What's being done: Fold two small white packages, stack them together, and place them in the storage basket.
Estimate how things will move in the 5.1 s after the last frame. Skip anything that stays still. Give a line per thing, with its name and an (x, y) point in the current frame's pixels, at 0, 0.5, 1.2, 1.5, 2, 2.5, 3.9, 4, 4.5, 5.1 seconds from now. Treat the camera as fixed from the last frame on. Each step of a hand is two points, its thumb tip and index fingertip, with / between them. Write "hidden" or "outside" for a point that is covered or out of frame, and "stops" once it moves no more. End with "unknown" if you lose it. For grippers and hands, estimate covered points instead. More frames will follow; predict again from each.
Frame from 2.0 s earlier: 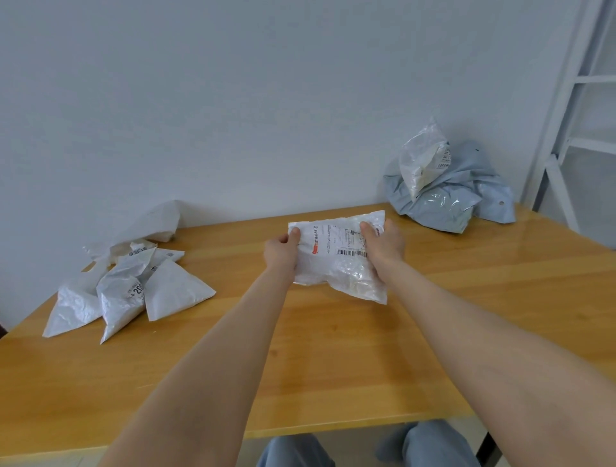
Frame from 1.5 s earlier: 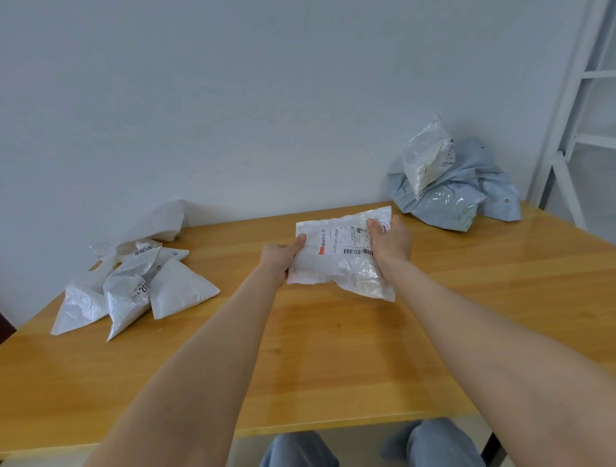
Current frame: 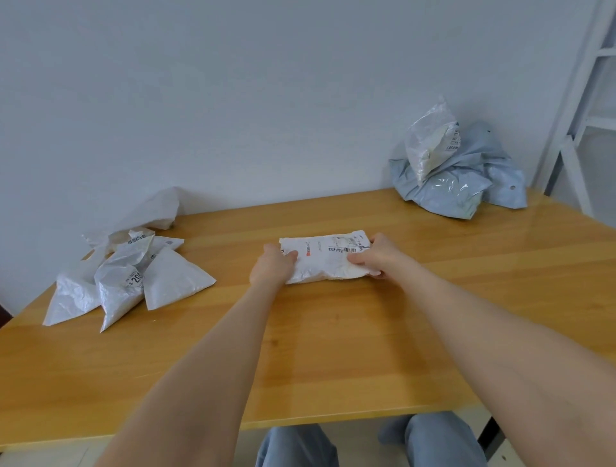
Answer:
white package with red-marked shipping label: (326, 257) (323, 263) (322, 263) (323, 264) (323, 265) (324, 264) (347, 274) stops
left hand: (292, 253)/(273, 251) (332, 249)/(328, 235) (316, 252)/(318, 240) (320, 254)/(320, 241) (320, 255)/(320, 243) (321, 255)/(320, 244) (332, 257)/(331, 241) (331, 257)/(330, 240) (331, 256)/(331, 241) (339, 271)/(333, 250)
right hand: (346, 257)/(363, 248) (340, 232)/(339, 230) (324, 245)/(331, 236) (329, 249)/(334, 237) (330, 250)/(335, 240) (330, 251)/(334, 241) (340, 258)/(346, 238) (341, 256)/(345, 238) (340, 254)/(352, 236) (343, 248)/(353, 235)

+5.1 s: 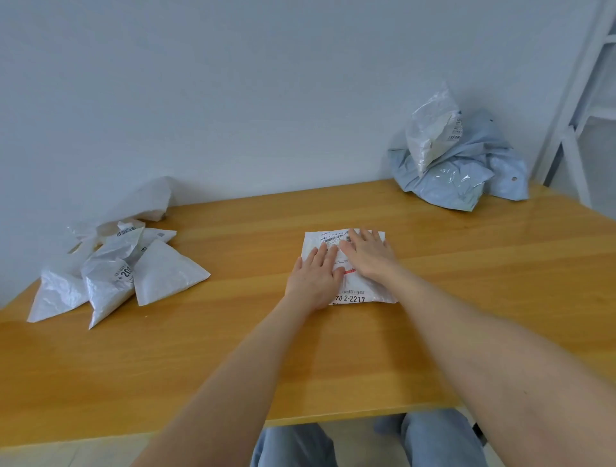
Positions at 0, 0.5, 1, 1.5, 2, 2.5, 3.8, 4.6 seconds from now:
white package with red-marked shipping label: (346, 268) (344, 264) (344, 264) (339, 263) (286, 256) (293, 253) (321, 244) (266, 239)
small white package with dark picture and blue tag: (166, 272) (166, 272) (166, 272) (166, 272) (166, 272) (218, 258) (366, 213) (348, 220)
left hand: (338, 265)/(332, 243) (338, 266)/(331, 243) (337, 265)/(331, 242) (332, 268)/(323, 245) (214, 250)/(200, 223) (202, 244)/(190, 239) (331, 237)/(317, 215) (303, 198)/(310, 199)
right hand: (342, 241)/(352, 227) (344, 262)/(359, 239) (345, 263)/(358, 240) (341, 261)/(352, 238) (296, 252)/(291, 224) (208, 250)/(228, 243) (377, 215)/(383, 218) (359, 225)/(364, 214)

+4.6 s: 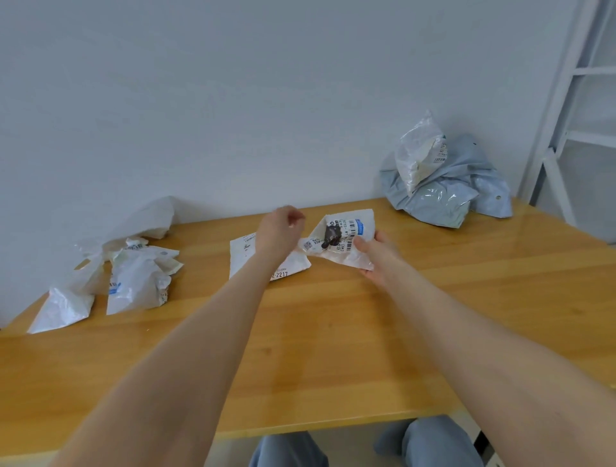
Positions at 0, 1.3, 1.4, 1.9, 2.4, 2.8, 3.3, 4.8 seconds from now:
small white package with dark picture and blue tag: (342, 238) (341, 247) (344, 247) (340, 255) (352, 268) (353, 275) (347, 276) (349, 280)
left hand: (298, 218)/(305, 218) (296, 225)/(299, 230) (308, 222)/(306, 234) (296, 232)/(300, 241) (330, 245)/(331, 232) (349, 270)/(342, 252) (347, 270)/(344, 253) (340, 272)/(331, 269)
right hand: (352, 242)/(356, 232) (369, 245)/(369, 240) (369, 243)/(370, 237) (368, 236)/(371, 244) (374, 250)/(384, 255) (362, 235)/(373, 218) (348, 259)/(353, 252) (354, 265)/(362, 250)

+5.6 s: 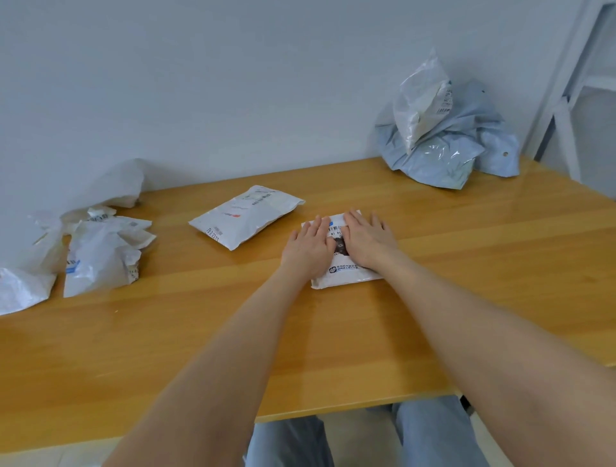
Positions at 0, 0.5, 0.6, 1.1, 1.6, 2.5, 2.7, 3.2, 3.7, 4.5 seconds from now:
white package with red-marked shipping label: (245, 215) (245, 215) (245, 215) (245, 215) (245, 215) (246, 216) (263, 227) (288, 243) (285, 243) (269, 285)
small white package with dark picture and blue tag: (342, 250) (338, 249) (339, 249) (337, 247) (338, 247) (338, 232) (352, 195) (311, 204) (302, 221) (258, 269)
left hand: (328, 234)/(325, 215) (329, 236)/(324, 217) (335, 246)/(328, 223) (335, 251)/(327, 225) (335, 251)/(328, 225) (260, 240)/(257, 233) (290, 227)/(293, 230) (265, 206)/(244, 199) (288, 216)/(258, 218) (213, 246)/(183, 229)
right hand: (344, 226)/(346, 212) (345, 226)/(349, 211) (346, 226)/(348, 211) (350, 241)/(354, 220) (350, 242)/(354, 219) (341, 227)/(353, 228) (363, 185)/(366, 191) (331, 204)/(331, 202) (306, 223)/(323, 220) (271, 242)/(303, 226)

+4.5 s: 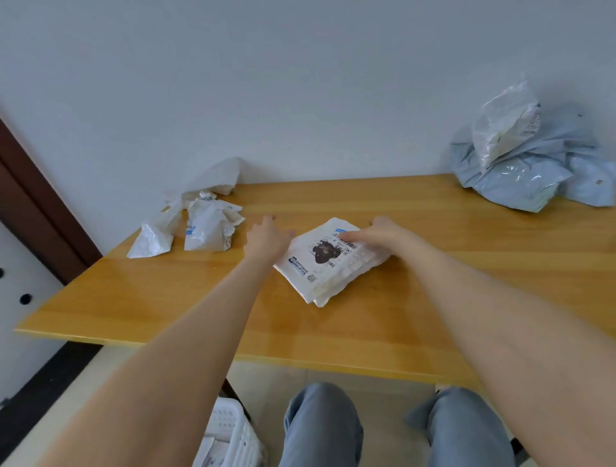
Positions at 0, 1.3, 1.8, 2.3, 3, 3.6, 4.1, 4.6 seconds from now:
white package with red-marked shipping label: (337, 264) (89, 369) (130, 456) outside outside outside outside outside
small white package with dark picture and blue tag: (325, 255) (96, 388) (139, 460) outside outside outside outside outside
left hand: (293, 230)/(271, 214) (33, 431)/(47, 430) outside outside outside outside outside outside
right hand: (340, 233)/(369, 225) (98, 361)/(133, 328) (146, 432)/(170, 401) (195, 441)/(202, 432) (222, 456)/(225, 436) (226, 464)/(228, 447) outside outside/(197, 460)

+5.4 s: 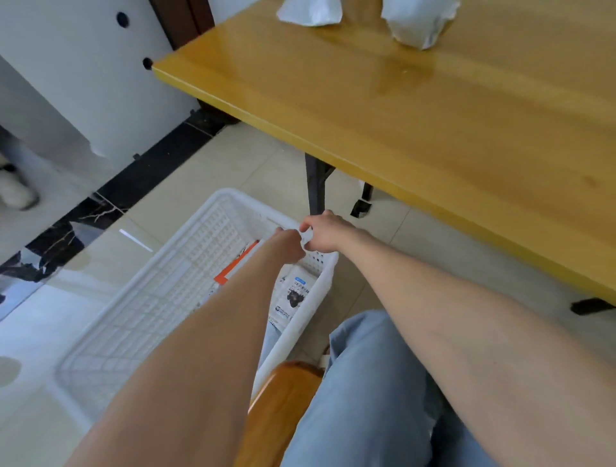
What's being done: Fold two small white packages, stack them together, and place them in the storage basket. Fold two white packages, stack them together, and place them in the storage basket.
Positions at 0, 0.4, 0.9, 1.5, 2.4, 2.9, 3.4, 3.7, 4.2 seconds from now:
left hand: (300, 245)/(295, 239) (317, 240)/(316, 235) (537, 79)/(519, 83) outside outside outside outside outside outside
right hand: (308, 242)/(300, 226) (348, 245)/(340, 243) (590, 123)/(563, 125) outside outside outside outside outside outside

